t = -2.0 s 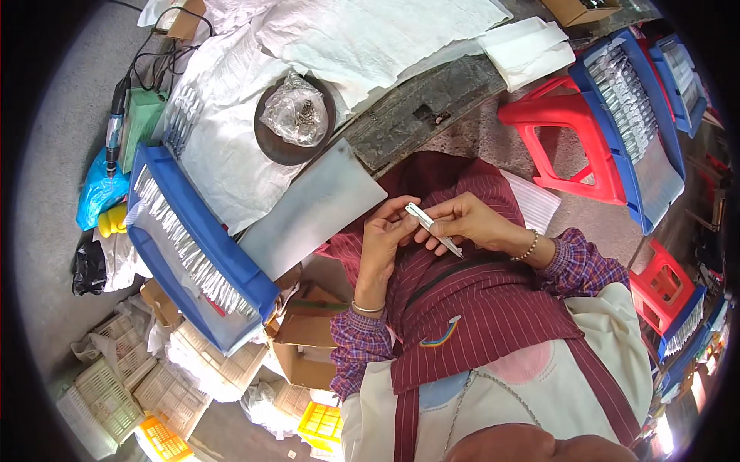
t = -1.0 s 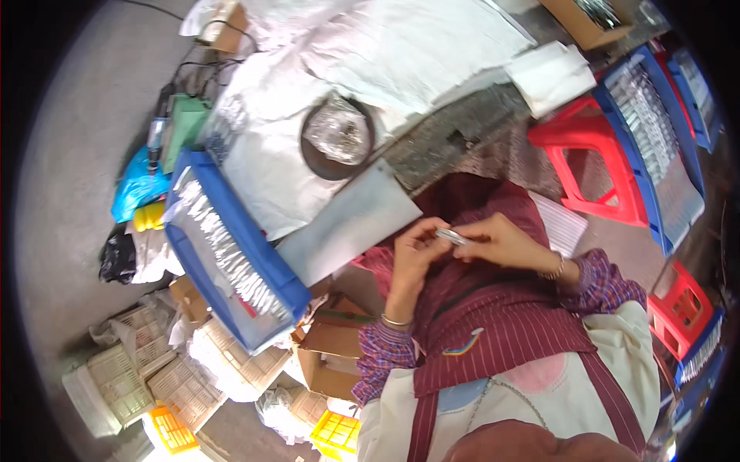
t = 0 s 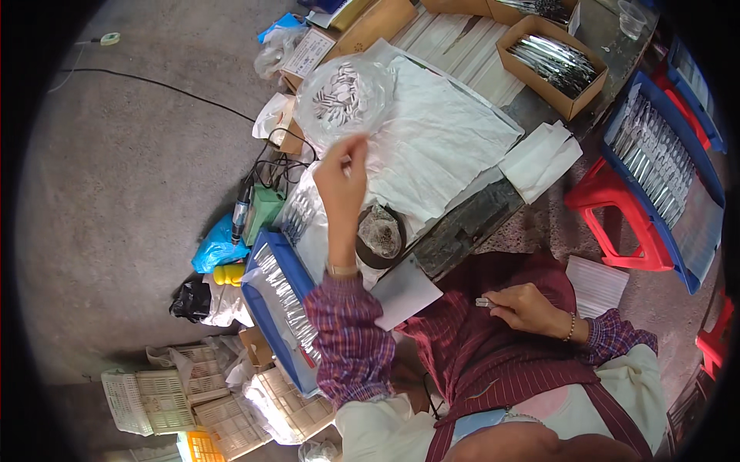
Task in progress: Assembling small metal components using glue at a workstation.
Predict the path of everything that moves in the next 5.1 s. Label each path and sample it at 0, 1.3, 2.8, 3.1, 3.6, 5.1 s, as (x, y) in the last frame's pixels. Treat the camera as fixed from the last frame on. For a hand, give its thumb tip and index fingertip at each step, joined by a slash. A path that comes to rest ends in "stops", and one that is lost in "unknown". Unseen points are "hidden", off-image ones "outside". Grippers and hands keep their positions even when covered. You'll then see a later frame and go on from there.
slim silver metal tool: (484, 303) (488, 298) (370, 71) (373, 79) (384, 81) (475, 297)
left hand: (363, 145)/(363, 137) (386, 68)/(388, 71) (317, 97)/(316, 82) (315, 99)/(315, 83) (305, 100)/(305, 82) (408, 249)/(412, 235)
right hand: (494, 313)/(491, 300) (495, 308)/(491, 293) (377, 77)/(384, 80) (380, 84)/(388, 85) (391, 92)/(401, 94) (484, 309)/(485, 300)

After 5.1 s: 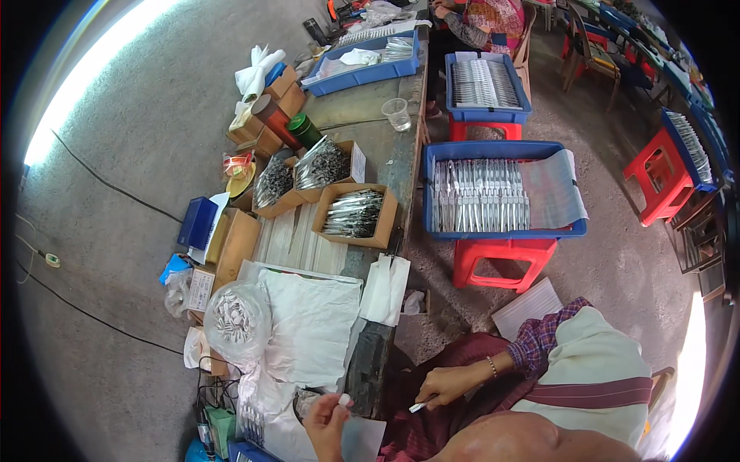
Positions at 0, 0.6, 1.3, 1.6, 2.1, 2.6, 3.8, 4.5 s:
small white plastic cap: (345, 400) (378, 413) (391, 411) (394, 411) (395, 410) hidden (412, 408) (419, 414)
left hand: (339, 405)/(335, 395) (373, 418)/(371, 408) (384, 415)/(383, 406) (389, 415)/(390, 406) (388, 414)/(390, 406) unknown

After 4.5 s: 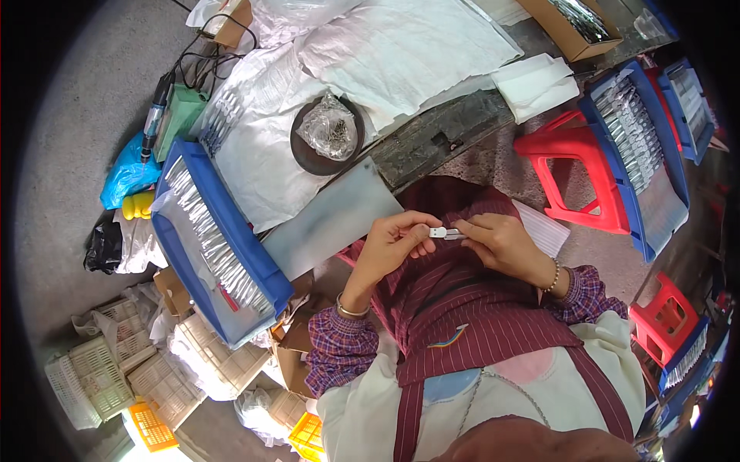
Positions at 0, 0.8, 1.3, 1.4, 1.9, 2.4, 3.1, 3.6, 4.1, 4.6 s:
slim silver metal tool: (454, 234) (452, 243) (444, 239) (444, 240) (442, 249) (440, 243) (441, 243) (444, 237) (448, 239) (455, 234)
small white plastic cap: (438, 232) (443, 244) (435, 238) (434, 238) (433, 250) (431, 242) (432, 242) (434, 235) (439, 239) (446, 234)
left hand: (426, 227)/(438, 224) (441, 251)/(443, 235) (430, 248)/(431, 228) (430, 248)/(430, 229) (430, 259)/(432, 242) (428, 251)/(428, 233) (429, 250)/(429, 232) (426, 244)/(427, 225) (340, 143)/(341, 128) (336, 140)/(336, 134)
right hand: (467, 245)/(460, 227) (467, 251)/(457, 239) (459, 249)/(445, 230) (458, 248)/(445, 229) (454, 259)/(443, 241) (453, 253)/(441, 234) (455, 253)/(442, 232) (453, 250)/(445, 231) (453, 248)/(452, 239) (457, 239)/(457, 232)

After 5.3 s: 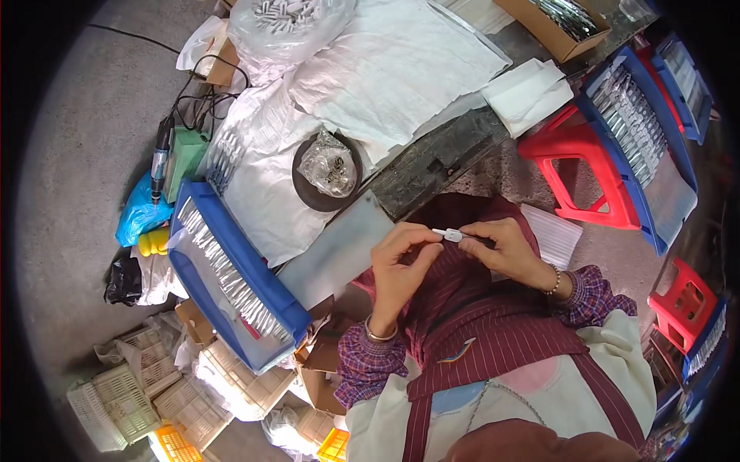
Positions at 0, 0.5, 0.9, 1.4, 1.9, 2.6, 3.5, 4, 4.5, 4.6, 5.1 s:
slim silver metal tool: (460, 236) (461, 240) (458, 242) (456, 247) (461, 243) (468, 244) (464, 245) (463, 231) (464, 238) (461, 241) (458, 261)
small white plastic cap: (452, 234) (454, 239) (451, 240) (452, 246) (453, 242) (461, 243) (456, 243) (459, 230) (458, 237) (456, 240) (450, 261)
left hand: (436, 245)/(435, 236) (447, 244)/(447, 235) (443, 242)/(440, 225) (447, 248)/(446, 234) (424, 247)/(423, 225) (355, 221)/(378, 249) (327, 177)/(321, 162) (359, 163)/(351, 155) (355, 153)/(351, 146) (354, 152)/(349, 145) (356, 171)/(350, 162)
right hand: (465, 243)/(459, 234) (464, 250)/(457, 239) (464, 254)/(458, 241) (463, 258)/(459, 250) (467, 253)/(457, 245) (474, 250)/(467, 244) (472, 250)/(464, 246) (469, 234)/(464, 231) (466, 243)/(465, 244) (464, 245)/(464, 247) (464, 266)/(458, 257)

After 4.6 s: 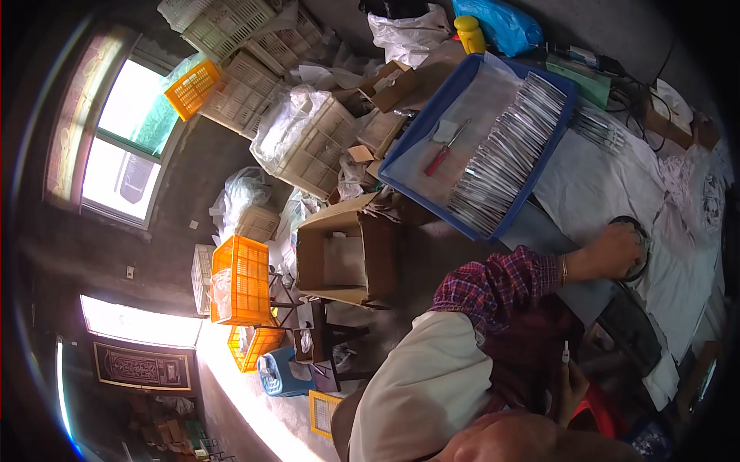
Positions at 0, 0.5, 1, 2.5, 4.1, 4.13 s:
slim silver metal tool: (565, 360) (554, 364) (569, 365) (578, 369) (581, 375) (581, 375)
small white plastic cap: (565, 356) (553, 357) (570, 359) (580, 363) (583, 369) (583, 369)
left hand: (632, 264)/(636, 260) (623, 270)/(628, 264) (628, 259)/(630, 258) (599, 314)/(609, 313) (568, 368)/(572, 365) (569, 368)/(574, 365)
right hand: (565, 364)/(559, 363) (553, 370)/(554, 362) (569, 368)/(566, 360) (577, 373)/(576, 364) (580, 379)/(580, 368) (580, 378)/(580, 368)

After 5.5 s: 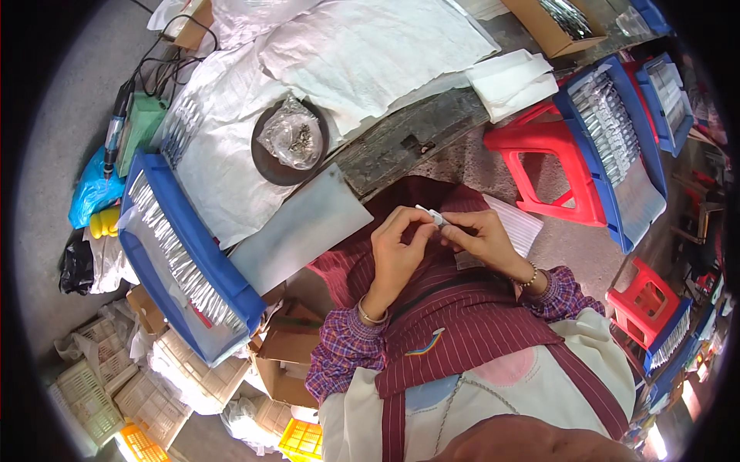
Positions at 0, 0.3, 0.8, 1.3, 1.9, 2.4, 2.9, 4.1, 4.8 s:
slim silver metal tool: (443, 222) (446, 224) (447, 226) (452, 240) (457, 242) (452, 248) (444, 246) (216, 155) hidden
small white plastic cap: (437, 217) (440, 221) (441, 220) (450, 239) (454, 241) (449, 248) (442, 245) (223, 151) hidden
left hand: (430, 225)/(428, 220) (429, 223)/(426, 216) (429, 227)/(428, 204) (433, 243)/(443, 229) (439, 247)/(447, 233) (436, 253)/(443, 240) (425, 253)/(431, 239) (235, 162)/(224, 144) (209, 130)/(206, 119)
right hand: (447, 229)/(436, 218) (447, 230)/(436, 219) (452, 229)/(439, 226) (452, 242)/(443, 243) (452, 242)/(446, 245) (450, 246)/(446, 251) (448, 250)/(439, 245) (445, 243)/(424, 244) (430, 240)/(415, 234)

